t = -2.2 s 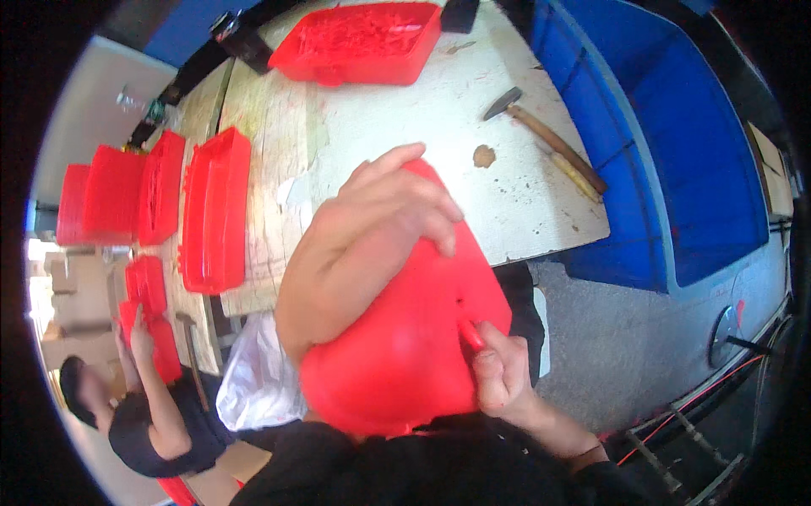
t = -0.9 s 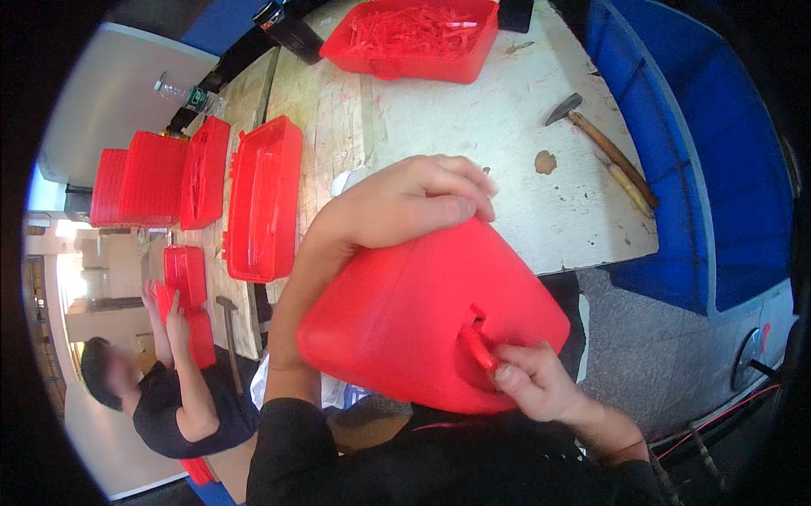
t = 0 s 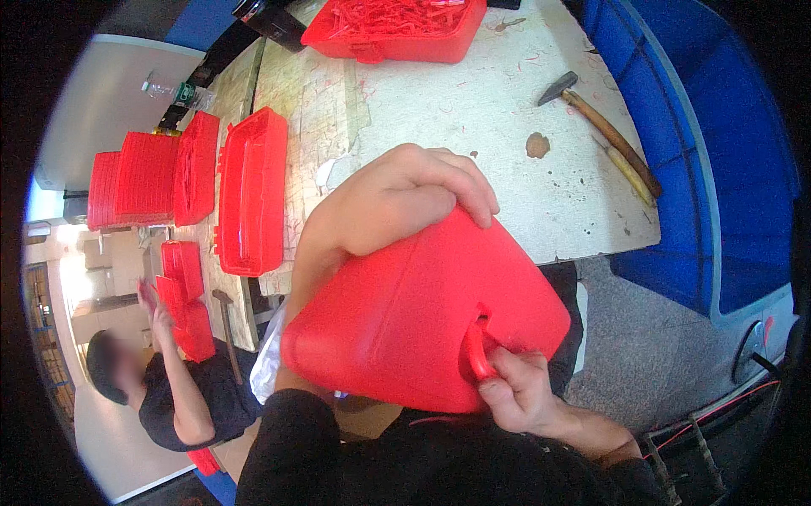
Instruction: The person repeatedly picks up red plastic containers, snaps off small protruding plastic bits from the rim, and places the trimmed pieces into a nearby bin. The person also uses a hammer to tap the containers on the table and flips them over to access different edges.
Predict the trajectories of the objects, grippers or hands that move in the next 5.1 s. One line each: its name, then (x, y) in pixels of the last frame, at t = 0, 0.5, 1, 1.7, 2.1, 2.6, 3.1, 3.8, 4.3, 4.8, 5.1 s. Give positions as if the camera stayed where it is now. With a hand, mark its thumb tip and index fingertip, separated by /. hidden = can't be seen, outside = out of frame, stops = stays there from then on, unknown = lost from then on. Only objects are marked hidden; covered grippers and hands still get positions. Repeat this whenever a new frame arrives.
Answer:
red plastic toolbox lid: (424, 316) (439, 333) (450, 341) (449, 347) (521, 258) (458, 246) (462, 243) (443, 239) (446, 235) (443, 232) (438, 232)
red plastic handle: (478, 350) (492, 362) (499, 366) (508, 375) (528, 321) (482, 306) (487, 261) (477, 261) (479, 268) stops
yellow-handled trimming knife: (627, 173) (627, 173) (627, 173) (627, 173) (627, 173) (613, 154) (612, 179) (504, 259) (499, 258) (504, 266) (496, 248)
left hand: (443, 210)/(477, 223) (430, 233)/(470, 238) (429, 246)/(477, 249) (440, 237)/(484, 243) (316, 284)/(399, 214) (361, 157)/(399, 145) (361, 153)/(398, 149) (364, 232)/(399, 211) (363, 242)/(390, 211) (353, 241)/(389, 214) (353, 245)/(387, 215)
right hand: (472, 385)/(488, 379) (481, 393)/(498, 386) (491, 397)/(506, 391) (492, 396)/(509, 389) (508, 349)/(537, 346) (627, 183)/(629, 163) (610, 192)/(607, 180) (510, 264)/(522, 268) (504, 270)/(520, 276) (507, 280)/(526, 287) (500, 261)/(521, 271)

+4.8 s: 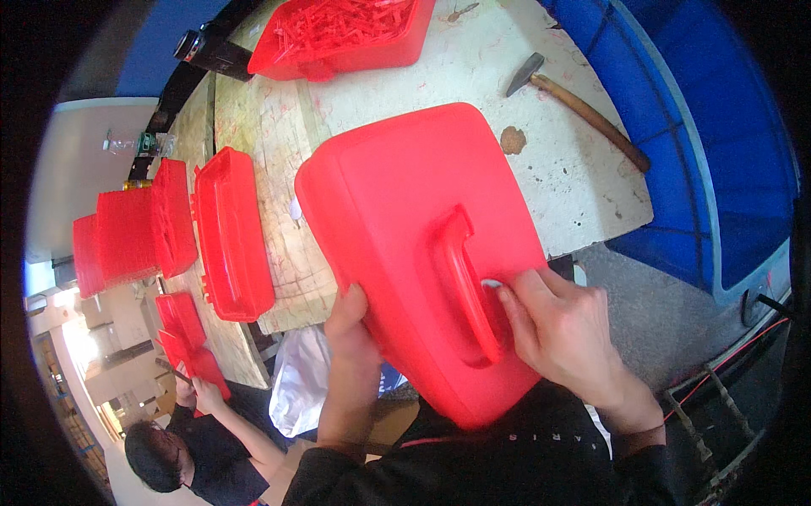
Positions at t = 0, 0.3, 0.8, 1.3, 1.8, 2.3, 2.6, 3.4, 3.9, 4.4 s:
red plastic toolbox lid: (428, 253) (423, 254) (428, 252) (428, 256) (388, 310) (171, 252) (216, 245) (223, 245) stops
yellow-handled trimming knife: (497, 286) (486, 269) (500, 318) (508, 328) (506, 289) (504, 255) (505, 253) (507, 247) (551, 265) (558, 268)
left hand: (338, 282)/(370, 243) (339, 286)/(368, 245) (339, 287)/(363, 243) (353, 301)/(378, 257) (436, 347)/(449, 295) (209, 262)/(198, 254) (248, 217)/(244, 223) (473, 250)/(484, 218) (474, 315)/(487, 279) (508, 338)/(524, 305)
right hand: (501, 298)/(523, 301) (491, 280)/(515, 285) (503, 324)/(525, 327) (517, 327)/(537, 324) (482, 306)/(490, 302) (492, 280)/(491, 263) (522, 271)/(523, 256) (519, 270)/(500, 263) (508, 313)/(502, 309) (512, 324)/(504, 315)

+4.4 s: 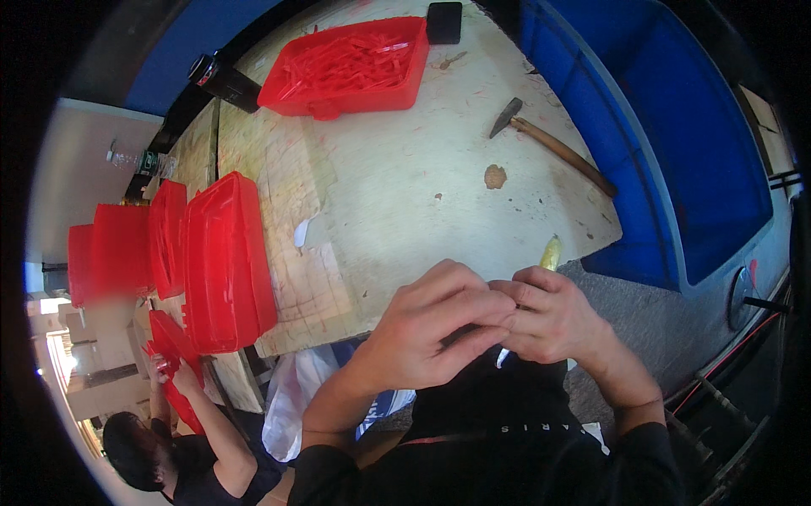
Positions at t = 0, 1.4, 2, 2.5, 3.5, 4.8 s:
yellow-handled trimming knife: (537, 285) (549, 161) stops
red plastic toolbox lid: hidden (632, 129) (631, 60) (430, 132) (422, 262) (385, 259)
left hand: (498, 335)/(509, 304) (420, 337)/(419, 346) (494, 294)/(491, 283) (415, 287)/(391, 222) (337, 216)/(337, 207) (303, 261)/(301, 250)
right hand: (499, 330)/(493, 321) (616, 174)/(607, 155) (644, 98)/(643, 69) (418, 311)/(409, 192) (420, 81)/(424, 76) (533, 211)/(498, 235)

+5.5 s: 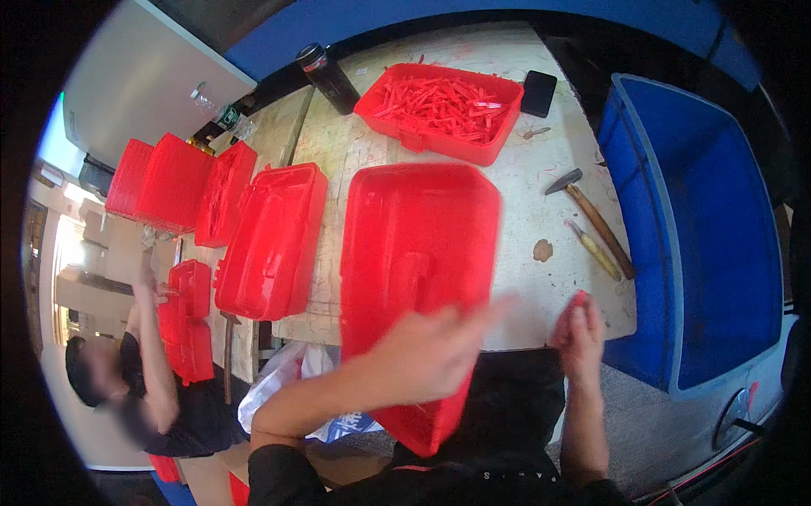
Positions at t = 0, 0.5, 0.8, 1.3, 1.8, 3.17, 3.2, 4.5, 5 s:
red plastic toolbox lid: (418, 291) (477, 323) (472, 324) (456, 269) (456, 291) (457, 339) (458, 339) (441, 329) (441, 331)
small red plastic strip: (580, 301) (597, 283) (583, 248) (593, 310) (578, 290) (502, 264) (503, 264) (509, 260) hidden
left hand: (459, 352)/(486, 293) (534, 361)/(546, 349) (511, 227)/(512, 209) (365, 305)/(358, 292) (526, 257)/(549, 232) (483, 245)/(495, 235) (484, 246)/(496, 235) (502, 254)/(504, 245) (507, 260)/(511, 254)
right hand: (575, 304)/(565, 301) (588, 293)/(589, 287) (577, 257)/(580, 251) (590, 316)/(581, 317) (579, 300)/(578, 302) (500, 270)/(506, 274) (501, 270)/(506, 275) (510, 265)/(502, 266) (517, 269)/(511, 274)

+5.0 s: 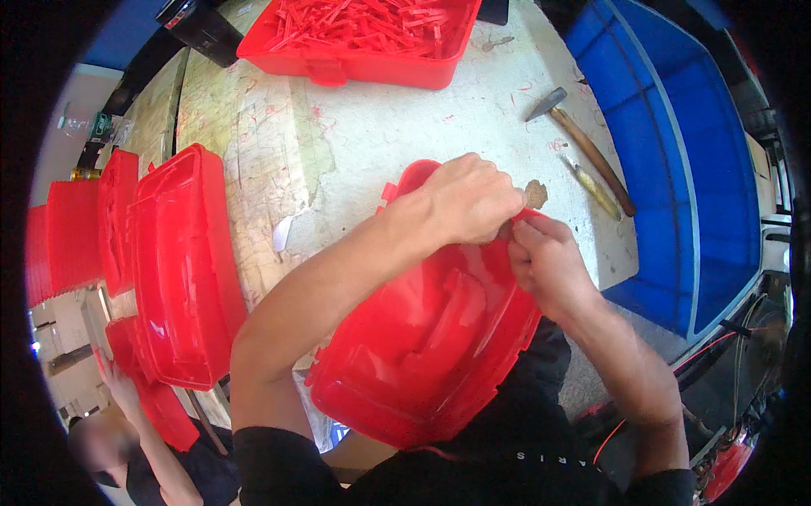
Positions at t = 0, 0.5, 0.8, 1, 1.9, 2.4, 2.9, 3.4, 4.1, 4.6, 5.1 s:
red plastic toolbox lid: (424, 316) (470, 307) (470, 309) (470, 311) (467, 307) (467, 302) (458, 296) (458, 300) (460, 301) (453, 296) (428, 257)
left hand: (492, 214)/(495, 205) (486, 188)/(485, 179) (478, 199)/(483, 191) (481, 199)/(485, 192) (474, 196)/(496, 178) (466, 198)/(493, 170) (498, 143)/(482, 157) (515, 145)/(494, 168) (519, 147)/(495, 163) (476, 176)/(476, 170) (326, 192)/(314, 148)
right hand: (515, 229)/(509, 237) (510, 197)/(503, 205) (506, 204)/(502, 206) (504, 205)/(500, 211) (509, 191)/(503, 198) (501, 176)/(494, 185) (478, 183)/(466, 193) (473, 185)/(461, 196) (472, 180)/(462, 193) (449, 243)/(446, 223) (433, 42)/(426, 39)

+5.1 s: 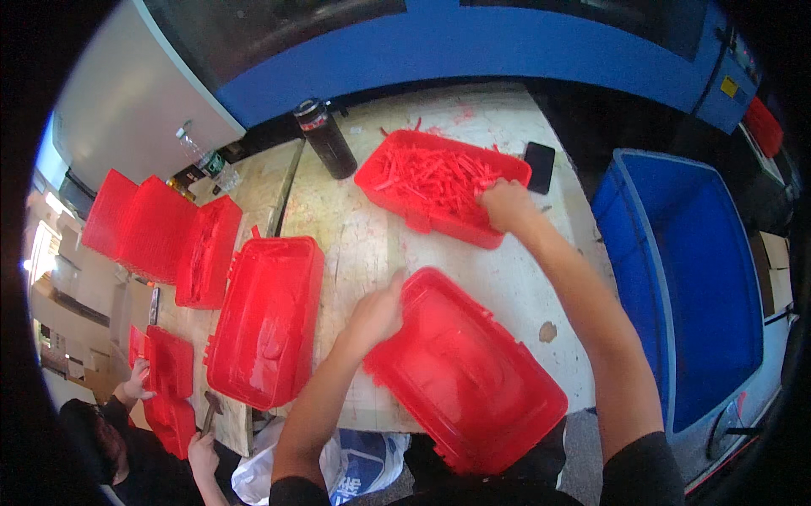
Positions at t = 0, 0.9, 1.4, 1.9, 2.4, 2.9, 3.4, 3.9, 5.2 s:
red plastic toolbox lid: (463, 371) (450, 381) (450, 381) (440, 379) (441, 418) (438, 413) (439, 414) (444, 415) (481, 416)
small red plastic strip: hidden (550, 310) (573, 386) (589, 349) (481, 332) (476, 326) hidden hidden hidden
left hand: (400, 307)/(398, 273) (533, 346)/(534, 351) (578, 369)/(564, 382) (468, 308)/(448, 300) (462, 319)/(483, 304) (461, 323)/(461, 312) (468, 327)/(461, 316) (470, 323)/(464, 313) (468, 325)/(493, 318)
right hand: (493, 209)/(489, 205) (550, 317)/(544, 305) (583, 396)/(586, 391) (590, 360)/(583, 369) (486, 340)/(493, 343) (480, 334)/(491, 336) (480, 331)/(484, 347) (484, 321)/(482, 330) (489, 320)/(483, 328)

